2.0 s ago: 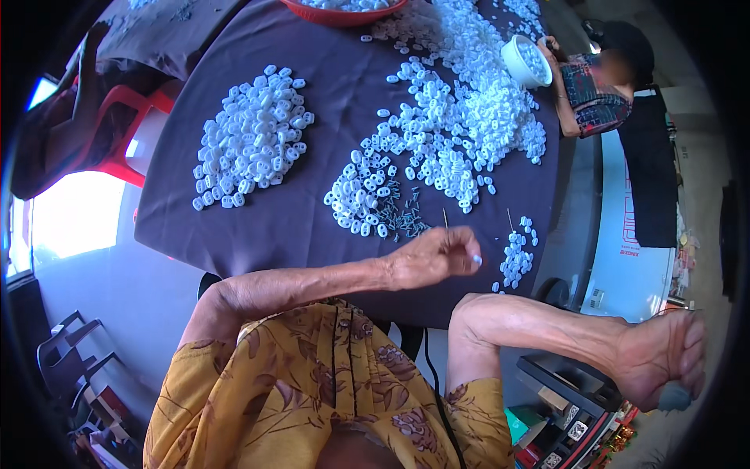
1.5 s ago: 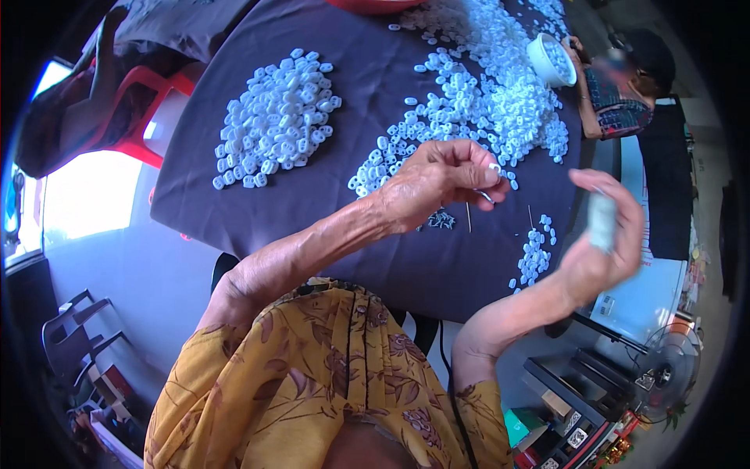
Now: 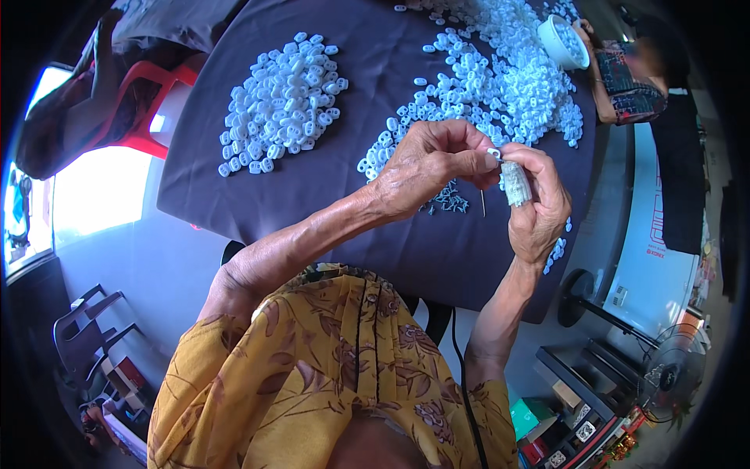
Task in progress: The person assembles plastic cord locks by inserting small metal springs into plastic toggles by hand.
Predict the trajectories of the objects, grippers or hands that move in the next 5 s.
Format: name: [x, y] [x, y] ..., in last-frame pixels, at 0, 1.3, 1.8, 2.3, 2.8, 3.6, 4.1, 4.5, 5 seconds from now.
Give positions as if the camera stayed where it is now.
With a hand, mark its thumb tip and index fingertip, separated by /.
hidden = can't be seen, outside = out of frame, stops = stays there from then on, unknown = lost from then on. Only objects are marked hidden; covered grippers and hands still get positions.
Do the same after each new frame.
small white plastic toggle plunger: [493, 154] [429, 104] [443, 117] [476, 123] [490, 127] [488, 134] [489, 141] stops
white oval cord lock housing: hidden hidden hidden [492, 139] [507, 139] [520, 139] [518, 141] [516, 142] [511, 142]
left hand: [493, 153]/[491, 162] [429, 105]/[433, 109] [448, 120]/[447, 123] [484, 131]/[479, 131] [494, 136]/[489, 132] [493, 140]/[491, 139] [494, 146]/[495, 147] [495, 149]/[494, 149] [500, 152]/[499, 149]
right hand: [519, 179]/[511, 152] [458, 149]/[456, 141] [481, 141]/[485, 135] [497, 150]/[501, 134] [511, 151]/[509, 125] [533, 155]/[529, 123] [527, 155]/[529, 127] [526, 155]/[528, 126] [519, 160]/[518, 128]

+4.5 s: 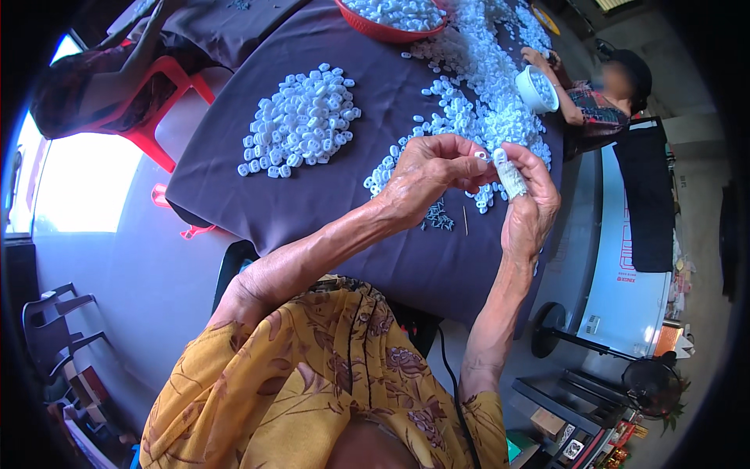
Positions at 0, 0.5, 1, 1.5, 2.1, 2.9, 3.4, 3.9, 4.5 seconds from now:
left hand: [485, 160]/[483, 162] [488, 161]/[486, 163] [483, 157]/[483, 164] [472, 157]/[474, 165] [472, 164]/[471, 173] [464, 170]/[462, 183] [453, 172]/[454, 182] [443, 184]/[442, 193] [441, 183]/[441, 193]
right hand: [506, 165]/[508, 144] [501, 169]/[500, 147] [493, 170]/[493, 148] [477, 176]/[486, 152] [472, 186]/[478, 160] [474, 197]/[475, 175] [459, 193]/[461, 185] [448, 201]/[451, 196] [448, 205]/[452, 198]

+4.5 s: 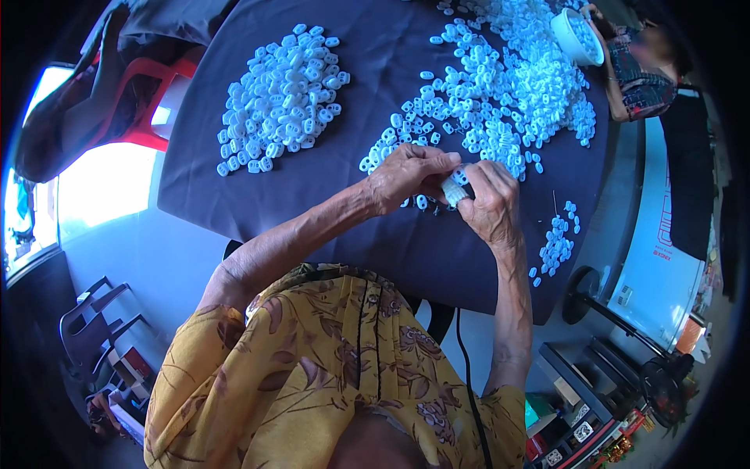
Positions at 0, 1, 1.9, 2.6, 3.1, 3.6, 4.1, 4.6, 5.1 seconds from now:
white oval cord lock housing: hidden hidden [425, 140] [437, 150] [440, 151] [376, 144] [326, 142] stops
left hand: [455, 161]/[457, 172] [453, 197]/[451, 203] [424, 148]/[427, 146] [438, 156]/[434, 162] [443, 163]/[437, 169] [311, 104]/[316, 112] [410, 167]/[413, 161] [412, 227]/[413, 220] [446, 153]/[450, 142]
right hand: [466, 187]/[469, 180] [461, 211]/[465, 208] [472, 154]/[469, 143] [451, 151]/[445, 139] [456, 157]/[450, 141] [450, 168]/[447, 157] [441, 180]/[438, 169] [451, 144]/[447, 131] [458, 146]/[459, 142]

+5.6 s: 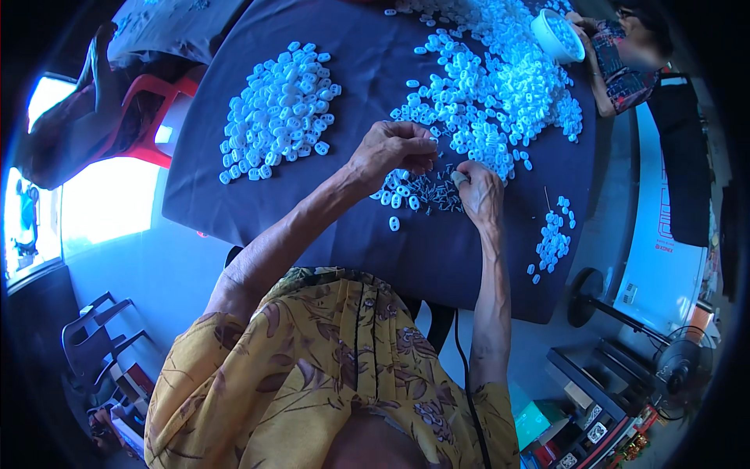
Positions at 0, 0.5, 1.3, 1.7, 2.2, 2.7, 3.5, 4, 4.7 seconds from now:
small white plastic toggle plunger: [434, 141] [437, 144] [438, 154] [448, 155] [450, 137] [451, 145] [459, 147] [465, 148] [466, 147]
left hand: [434, 142]/[433, 148] [437, 144]/[435, 151] [434, 147]/[435, 154] [450, 159]/[448, 160] [450, 145]/[448, 143] [449, 146]/[451, 153] [446, 156]/[451, 155] [461, 149]/[463, 143] [463, 151]/[463, 144]
right hand: [458, 175]/[461, 171] [456, 177]/[461, 177] [462, 178]/[456, 167] [465, 175]/[466, 168] [463, 160]/[463, 146] [471, 163]/[467, 145] [475, 177]/[462, 160] [498, 167]/[485, 147] [489, 166]/[482, 148]

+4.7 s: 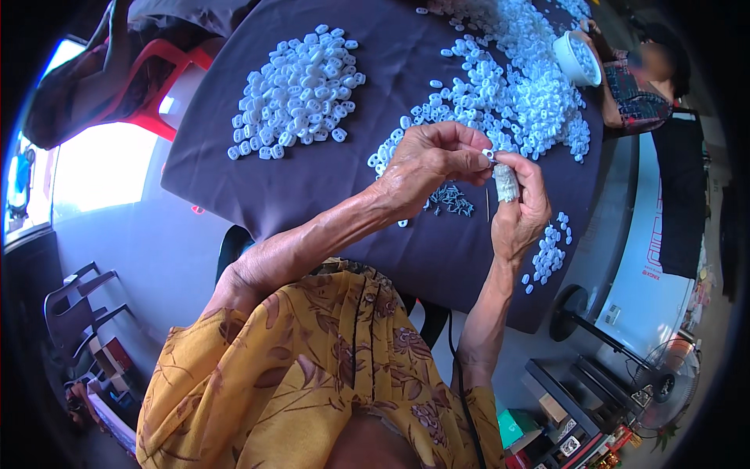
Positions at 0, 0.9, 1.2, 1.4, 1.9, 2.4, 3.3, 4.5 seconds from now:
small white plastic toggle plunger: [489, 154] [490, 148] [489, 145] [487, 147] [486, 157] [486, 151] hidden [509, 150]
white oval cord lock housing: [402, 223] [402, 223] [402, 223] [402, 223] [402, 223] [402, 223] [402, 218] [531, 161]
left hand: [486, 156]/[485, 150] [488, 154]/[487, 145] [485, 148]/[484, 143] [485, 152]/[486, 144] [489, 161]/[485, 167] [484, 157]/[483, 159] [454, 125]/[449, 130] [511, 152]/[507, 160]
right hand: [506, 175]/[503, 156] [512, 175]/[505, 150] [508, 173]/[505, 151] [506, 171]/[502, 153] [509, 180]/[505, 159] [503, 168]/[498, 153] [412, 220]/[416, 211] [537, 178]/[536, 148]

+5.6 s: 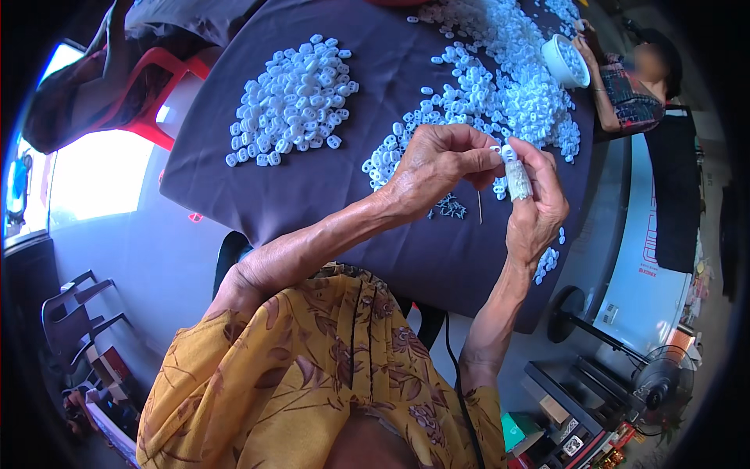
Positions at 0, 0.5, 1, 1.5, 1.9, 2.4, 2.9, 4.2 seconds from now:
white oval cord lock housing: [509, 154] [503, 153] [503, 156] hidden hidden hidden hidden [463, 177]
left hand: [497, 156]/[498, 162] [493, 154]/[494, 160] [492, 153]/[493, 162] [487, 147]/[488, 159] [490, 154]/[488, 166] [486, 152]/[482, 168] [483, 160]/[479, 175] [467, 170]/[463, 181]
right hand: [519, 168]/[514, 142] [514, 167]/[506, 142] [505, 166]/[505, 143] [493, 177]/[502, 147] [492, 180]/[497, 153] [492, 179]/[497, 169] [486, 180]/[495, 177] [476, 179]/[474, 163]

